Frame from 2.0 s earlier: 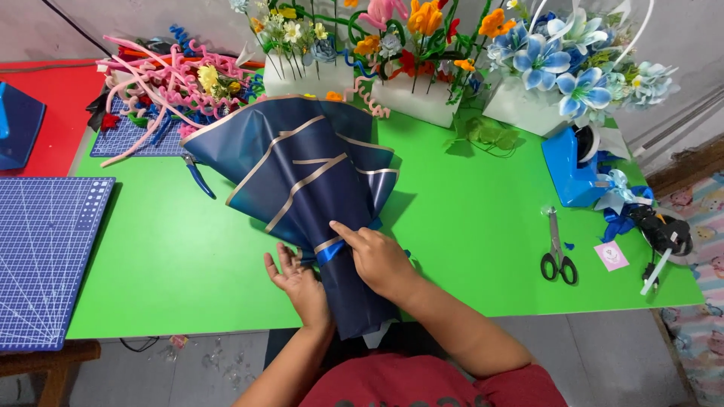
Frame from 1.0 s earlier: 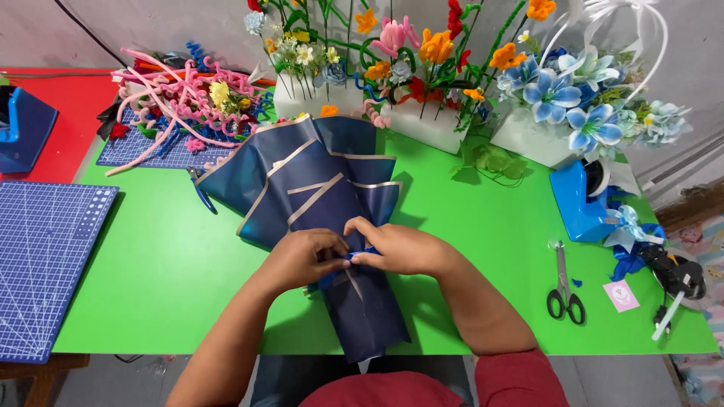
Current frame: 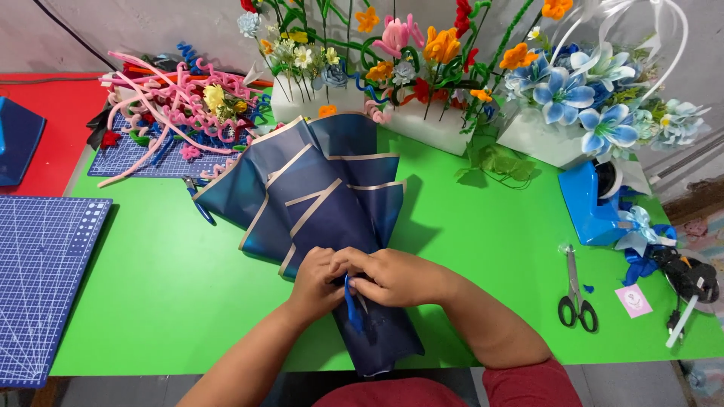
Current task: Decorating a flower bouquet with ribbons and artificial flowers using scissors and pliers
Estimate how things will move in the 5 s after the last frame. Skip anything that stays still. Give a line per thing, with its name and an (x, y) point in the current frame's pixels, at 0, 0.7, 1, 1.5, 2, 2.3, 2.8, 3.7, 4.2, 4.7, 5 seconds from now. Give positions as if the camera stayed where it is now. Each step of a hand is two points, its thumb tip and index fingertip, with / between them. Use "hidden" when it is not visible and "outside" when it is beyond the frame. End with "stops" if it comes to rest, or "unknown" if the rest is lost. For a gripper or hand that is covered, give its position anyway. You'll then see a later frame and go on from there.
blue satin ribbon: (351, 294) (342, 274) (339, 266) (342, 271) (343, 276) (345, 272) (343, 276) (352, 273) (358, 273) stops
left hand: (361, 279)/(349, 278) (360, 269)/(362, 272) (361, 268)/(356, 271) (357, 267)/(357, 262) (347, 263)/(353, 257) (344, 265)/(349, 257) (351, 274)/(353, 266) (350, 279)/(351, 278) (353, 288)/(359, 293) (352, 267)/(362, 269) (352, 262)/(362, 267)
right hand: (352, 282)/(335, 269) (361, 269)/(349, 246) (356, 263)/(349, 250) (367, 275)/(368, 273) (363, 282)/(362, 278) (357, 279)/(360, 275) (366, 262)/(338, 239) (382, 256)/(390, 255) (387, 253)/(393, 253) (375, 255)/(381, 254) (363, 254)/(358, 252)

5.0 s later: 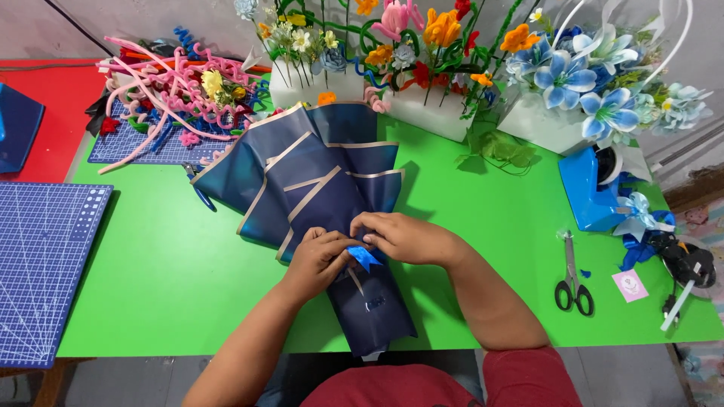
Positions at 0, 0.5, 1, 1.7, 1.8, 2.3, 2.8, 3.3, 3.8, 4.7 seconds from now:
blue satin ribbon: (361, 256) (365, 247) (366, 243) (344, 241) (344, 241) (346, 244) (346, 238) (349, 243) (352, 252) (356, 251)
left hand: (352, 246)/(361, 251) (361, 269)/(355, 239) (361, 257)/(365, 249) (355, 255)/(349, 262) (355, 254)/(348, 263) (354, 253)/(342, 261) (352, 248)/(336, 246) (353, 249)/(333, 254) (357, 260)/(338, 264) (353, 259)/(334, 238)
right hand: (362, 238)/(357, 236) (376, 230)/(357, 228) (374, 245)/(365, 221) (360, 253)/(360, 246) (359, 253)/(358, 248) (369, 244)/(367, 250) (358, 246)/(357, 244) (357, 247)/(357, 244) (359, 248)/(354, 245) (362, 251)/(361, 256)

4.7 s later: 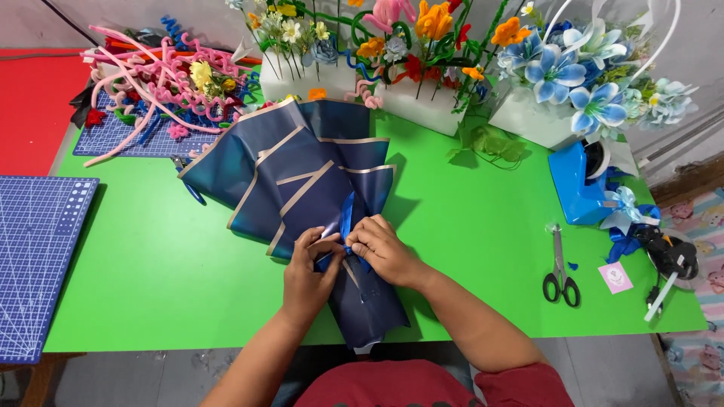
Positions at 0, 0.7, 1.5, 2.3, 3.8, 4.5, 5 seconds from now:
flower bouquet wrapped in navy paper: (312, 199) (313, 200) (313, 200) (315, 200) (342, 168) (346, 222) (347, 236)
blue satin ribbon: (345, 244) (347, 247) (346, 248) (351, 250) (364, 295) (367, 284) (348, 294)
left hand: (342, 252)/(323, 231) (345, 256)/(330, 237) (336, 263)/(324, 261) (303, 261)/(279, 253) (293, 273)/(298, 229) (321, 253)/(333, 233) (309, 252)/(307, 235)
right hand: (351, 244)/(350, 249) (350, 240)/(349, 242) (362, 225)/(360, 229) (394, 198)/(395, 221) (372, 302)/(395, 267) (332, 338)/(332, 309) (368, 307)/(368, 290)

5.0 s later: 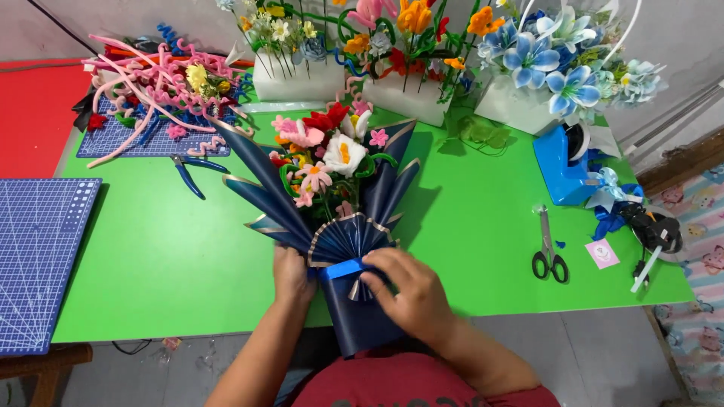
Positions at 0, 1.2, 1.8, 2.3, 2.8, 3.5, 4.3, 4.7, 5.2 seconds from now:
flower bouquet wrapped in navy paper: (343, 217) (336, 207) (337, 207) (340, 209) (339, 208) (339, 209) (361, 195) stops
blue satin ribbon: (345, 268) (366, 264) (362, 262) (356, 248) stops
left hand: (308, 238)/(305, 222) (357, 294)/(364, 273) (348, 290)/(355, 271) (321, 255)/(325, 245) (332, 260)/(336, 237) (291, 226)/(261, 206) (304, 188)/(266, 171) (303, 178)/(290, 157) (287, 177)/(274, 157)
right hand: (364, 277)/(364, 261) (338, 225)/(336, 216) (348, 209)/(338, 206) (362, 229)/(358, 225) (367, 232)/(357, 223) (445, 158)/(448, 161) (421, 175)/(446, 157) (447, 163)/(472, 154) (439, 159)/(461, 148)

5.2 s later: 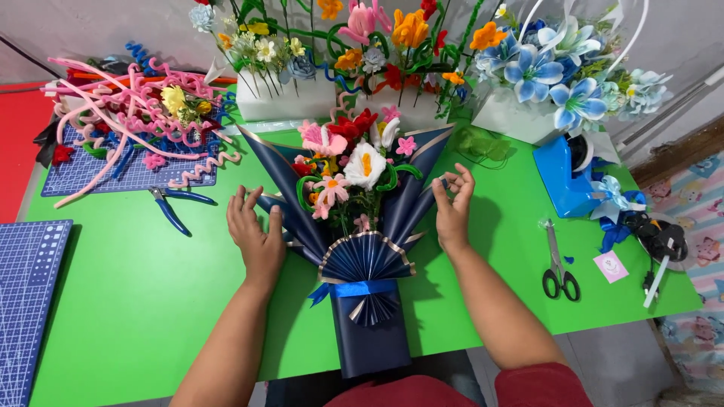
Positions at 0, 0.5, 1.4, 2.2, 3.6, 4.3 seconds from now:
flower bouquet wrapped in navy paper: (358, 224) (357, 222) (358, 224) (348, 224) (310, 271) (316, 274)
left hand: (277, 211)/(261, 190) (306, 218)/(278, 196) (351, 306)/(338, 297) (366, 349)/(320, 289) (213, 356)/(192, 308) (272, 239)/(272, 210)
right hand: (438, 181)/(460, 167) (457, 172)/(458, 162) (450, 174)/(437, 169) (421, 197)/(420, 194) (422, 396)/(368, 374) (470, 156)/(463, 153)

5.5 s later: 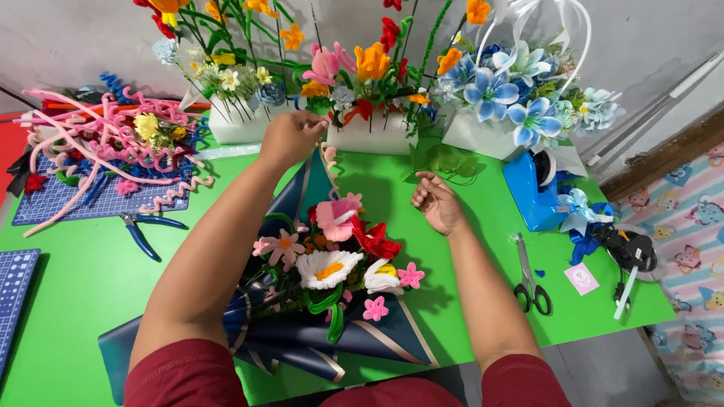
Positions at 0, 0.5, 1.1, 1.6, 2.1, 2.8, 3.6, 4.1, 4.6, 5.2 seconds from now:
curly pale pink pipe cleaner: (328, 153) (324, 146) (323, 137) (321, 138) (311, 136) (311, 137) (311, 144) (300, 151) stops
left hand: (323, 126)/(323, 123) (299, 145)/(307, 140) (282, 122)/(288, 122) (308, 142)/(300, 136) (344, 183)/(338, 177) (331, 181)/(332, 181) (287, 167)/(292, 154) (166, 160)/(167, 152) (138, 166)/(138, 158) (150, 165)/(151, 158)
right hand: (423, 179)/(418, 173) (418, 184)/(417, 176) (384, 179)/(387, 153) (387, 179)/(386, 166) (392, 179)/(390, 174) (394, 179)/(393, 176) (388, 183)/(398, 159) (394, 179)/(396, 175) (397, 175)/(400, 176) (399, 173)/(403, 175)

